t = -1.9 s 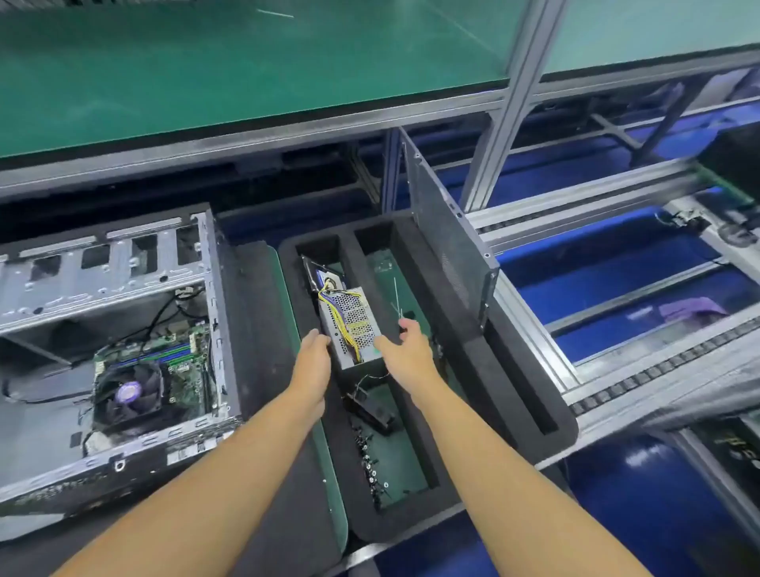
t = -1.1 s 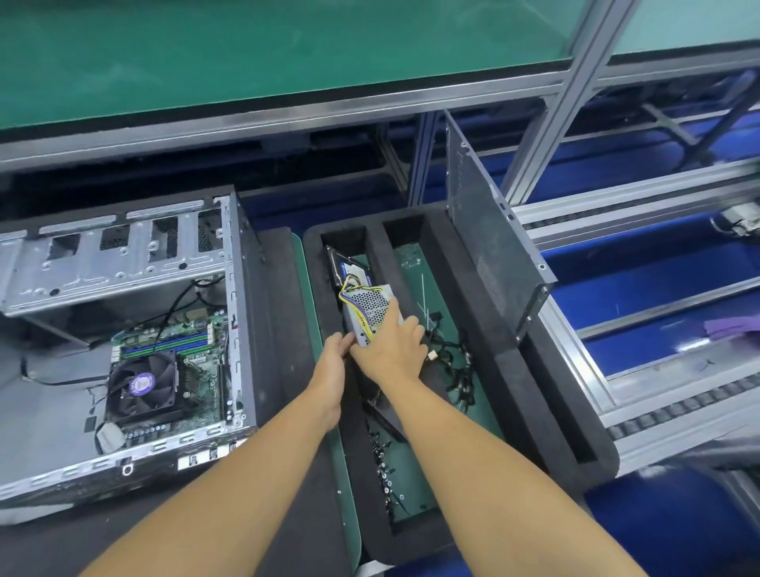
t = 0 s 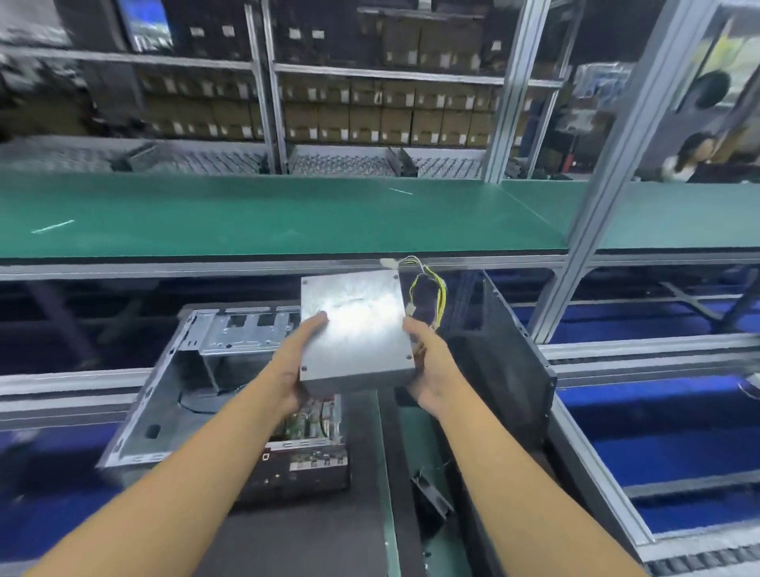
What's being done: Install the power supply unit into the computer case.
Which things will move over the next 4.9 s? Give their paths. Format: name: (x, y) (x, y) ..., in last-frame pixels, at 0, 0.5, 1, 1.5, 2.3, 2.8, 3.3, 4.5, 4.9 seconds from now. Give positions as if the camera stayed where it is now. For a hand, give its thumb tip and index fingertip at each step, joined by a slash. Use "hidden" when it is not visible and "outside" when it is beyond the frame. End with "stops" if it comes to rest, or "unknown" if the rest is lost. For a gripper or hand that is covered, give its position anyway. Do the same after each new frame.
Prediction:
gray power supply unit: (354, 330) (280, 366) (272, 328) (218, 313) (185, 348) (192, 366) (156, 342) (184, 387) (185, 391)
left hand: (334, 319)/(337, 339) (251, 331)/(257, 365) (278, 331)/(218, 305) (218, 352)/(146, 309) (145, 342)/(179, 361) (149, 352)/(175, 366) (138, 327)/(108, 314) (205, 408)/(169, 386) (205, 414)/(178, 392)
right hand: (397, 322)/(390, 324) (350, 351)/(346, 353) (336, 345)/(330, 378) (266, 331)/(238, 355) (198, 302)/(242, 306) (227, 320)/(239, 340) (224, 355)/(226, 353) (201, 381)/(212, 369) (206, 388)/(214, 371)

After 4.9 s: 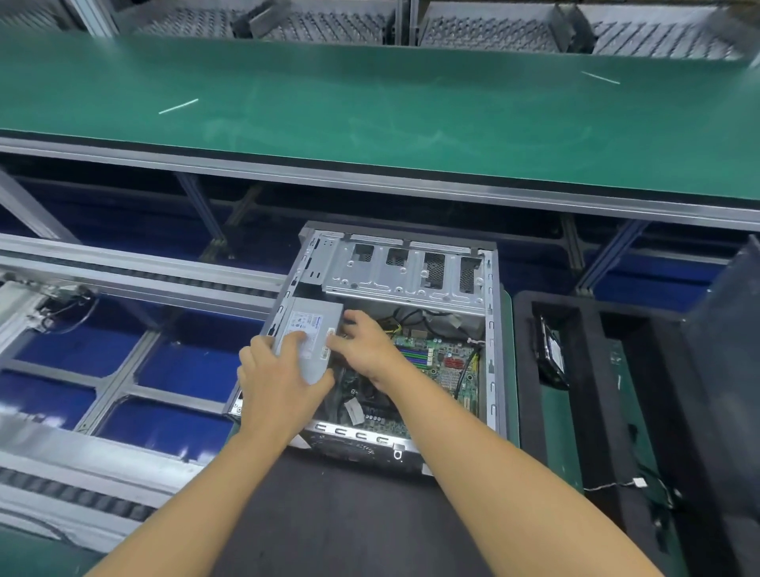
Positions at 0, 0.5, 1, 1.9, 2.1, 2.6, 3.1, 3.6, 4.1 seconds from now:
gray power supply unit: (308, 340) (310, 342) (308, 346) (309, 349) (309, 348) (310, 349) (304, 342) (304, 340) (298, 355)
left hand: (327, 372)/(300, 339) (325, 386)/(306, 335) (279, 415)/(285, 360) (288, 395)/(290, 354) (291, 391)/(294, 347) (283, 391)/(290, 356) (284, 385)/(283, 344) (314, 370)/(278, 336) (309, 378)/(285, 318)
right hand: (329, 339)/(337, 316) (309, 336)/(340, 295) (302, 335)/(327, 304) (312, 328)/(324, 299) (310, 328)/(328, 300) (302, 331)/(327, 308) (296, 326)/(322, 309) (295, 327)/(327, 311) (291, 334)/(316, 328)

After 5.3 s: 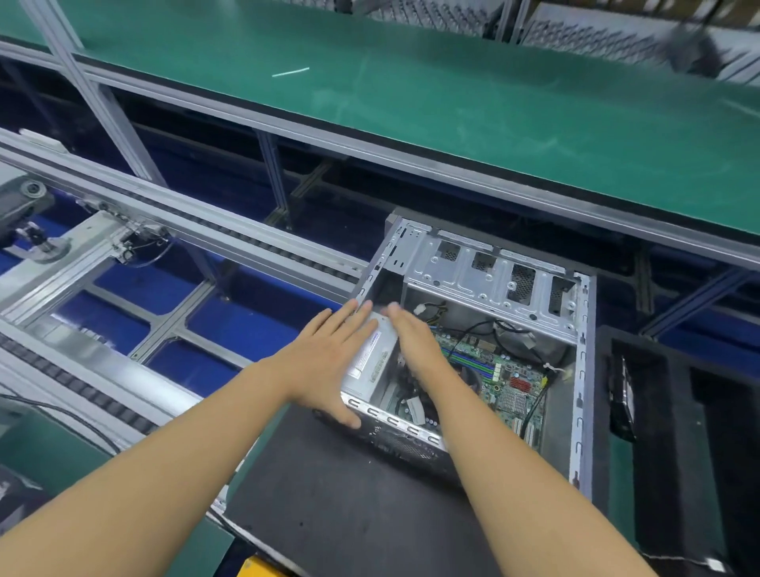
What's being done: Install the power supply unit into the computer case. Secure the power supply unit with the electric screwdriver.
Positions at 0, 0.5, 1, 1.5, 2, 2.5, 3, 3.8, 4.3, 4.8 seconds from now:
black electric screwdriver: hidden hidden hidden hidden hidden outside outside outside outside (151, 574)
left hand: (363, 422)/(375, 312) (364, 427)/(378, 316) (374, 431)/(421, 354) (523, 460)/(559, 434) (645, 501)/(661, 488) (438, 470)/(453, 435) (84, 560)/(101, 518) outside outside (167, 544)/(184, 536)
right hand: (390, 304)/(374, 315) (388, 313)/(379, 321) (447, 375)/(444, 373) (529, 432)/(522, 411) (644, 484)/(636, 489) (443, 452)/(439, 457) (107, 532)/(93, 531) outside/(138, 574) outside outside/(178, 535)

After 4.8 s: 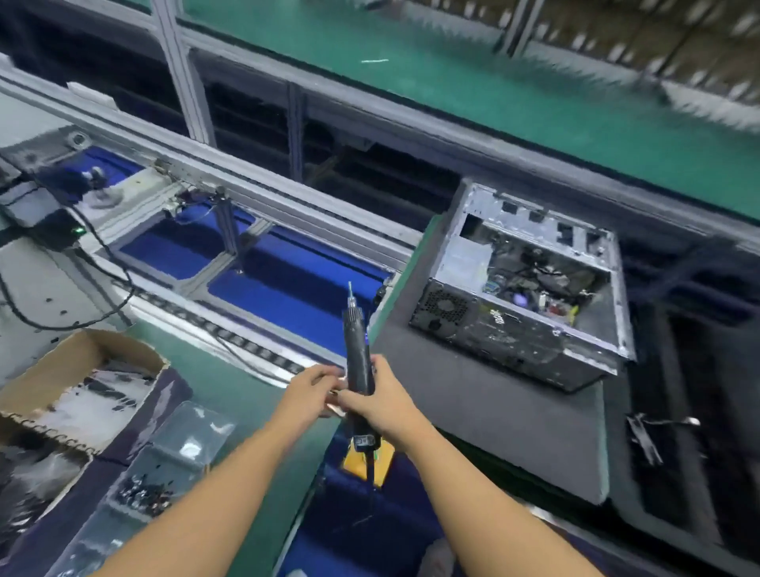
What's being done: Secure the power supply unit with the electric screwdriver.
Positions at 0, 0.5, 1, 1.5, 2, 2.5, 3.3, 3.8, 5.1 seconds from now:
black electric screwdriver: (360, 375) (649, 409) (749, 466) (718, 477) (715, 477) (714, 467) (706, 499) (638, 475) (564, 437)
small screw: hidden hidden hidden hidden hidden (678, 411) (657, 382) (568, 356) (516, 329)
left hand: (333, 384)/(344, 379) (570, 397)/(586, 407) (642, 448)/(643, 457) (622, 457)/(619, 450) (610, 470)/(604, 479) (676, 413)/(671, 407) (654, 372)/(668, 383) (570, 355)/(568, 356) (515, 329)/(518, 335)
right hand: (332, 396)/(351, 370) (609, 409)/(619, 395) (708, 461)/(720, 455) (688, 474)/(695, 469) (685, 473)/(691, 469) (685, 463)/(685, 450) (673, 517)/(673, 475) (603, 491)/(609, 459) (532, 452)/(536, 411)

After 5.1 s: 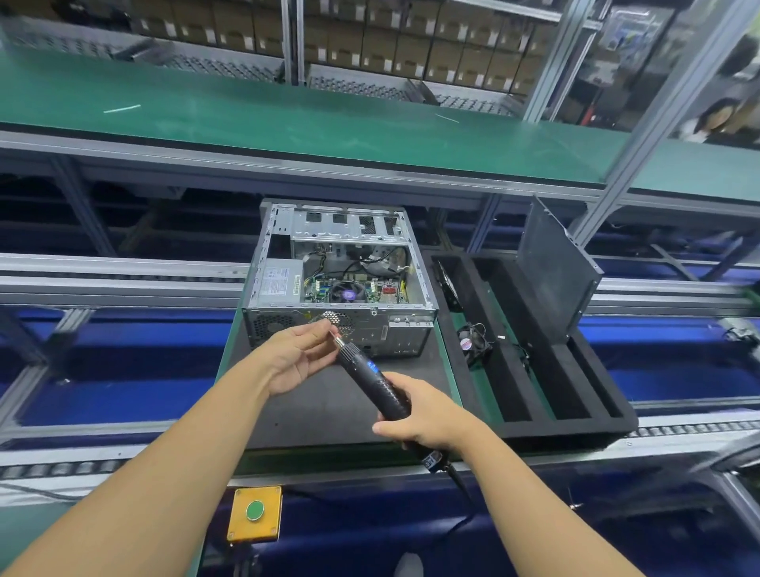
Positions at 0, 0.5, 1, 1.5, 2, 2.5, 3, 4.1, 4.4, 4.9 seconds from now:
black electric screwdriver: (388, 401) (326, 388) (304, 403) (307, 401) (306, 396) (295, 396) (293, 393) (320, 390) (370, 380) (524, 357)
small screw: (329, 325) (308, 302) (295, 319) (299, 319) (298, 317) (299, 315) (298, 315) (302, 314) hidden hidden
left hand: (330, 325)/(337, 328) (299, 285)/(287, 304) (293, 277)/(291, 259) (295, 274)/(289, 261) (295, 275)/(290, 261) (293, 275)/(289, 262) (293, 275)/(289, 261) (303, 285)/(310, 277) (335, 286)/(346, 276) (473, 307)/(479, 311)
right hand: (373, 427)/(368, 389) (301, 405)/(313, 380) (281, 414)/(293, 393) (285, 412)/(296, 390) (282, 406)/(293, 381) (275, 394)/(285, 382) (269, 391)/(282, 383) (292, 401)/(305, 383) (351, 386)/(354, 366) (511, 357)/(504, 347)

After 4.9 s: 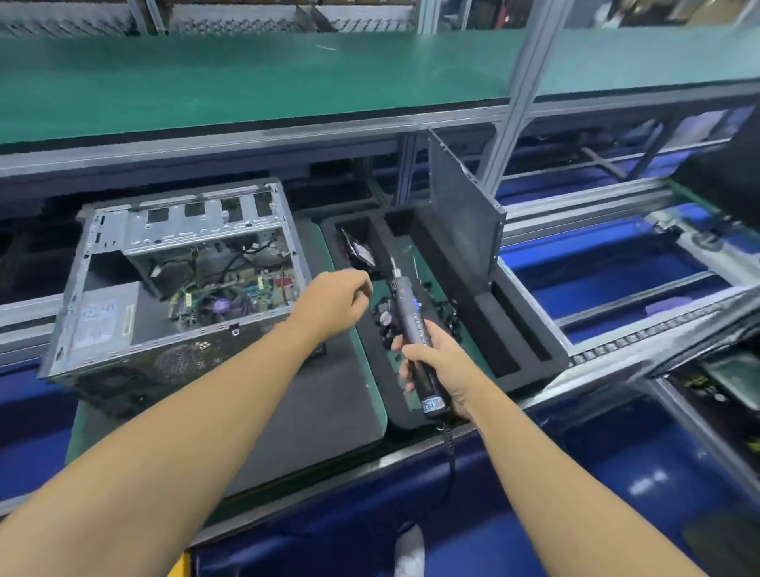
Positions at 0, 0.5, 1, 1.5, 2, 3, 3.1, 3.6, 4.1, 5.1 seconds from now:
gray power supply unit: (107, 327) (107, 327) (107, 327) (107, 327) (107, 327) (107, 327) (107, 327) (107, 327) (107, 327) (119, 349)
black electric screwdriver: (418, 345) (452, 347) (449, 351) (451, 349) (428, 303) (264, 383) (257, 389) (176, 417) (163, 445) (220, 518)
open computer case: (184, 292) (184, 292) (184, 292) (184, 292) (184, 292) (184, 292) (184, 292) (184, 292) (184, 292) (210, 309)
small screw: hidden hidden hidden hidden (374, 244) (180, 285) (173, 287) (71, 283) (84, 335) (164, 411)
left hand: (357, 292)/(366, 294) (395, 363)/(395, 360) (397, 377)/(397, 378) (419, 348)/(413, 360) (370, 244)/(371, 241) (178, 278)/(202, 274) (169, 284)/(195, 279) (129, 295)/(185, 285) (80, 319)/(80, 295) (150, 335)/(122, 302)
right hand: (399, 352)/(396, 335) (440, 355)/(437, 345) (435, 355)/(433, 343) (436, 354)/(435, 341) (410, 311)/(407, 299) (237, 416)/(246, 376) (229, 422)/(240, 379) (131, 448)/(146, 411) (132, 485)/(143, 441) (192, 558)/(204, 518)

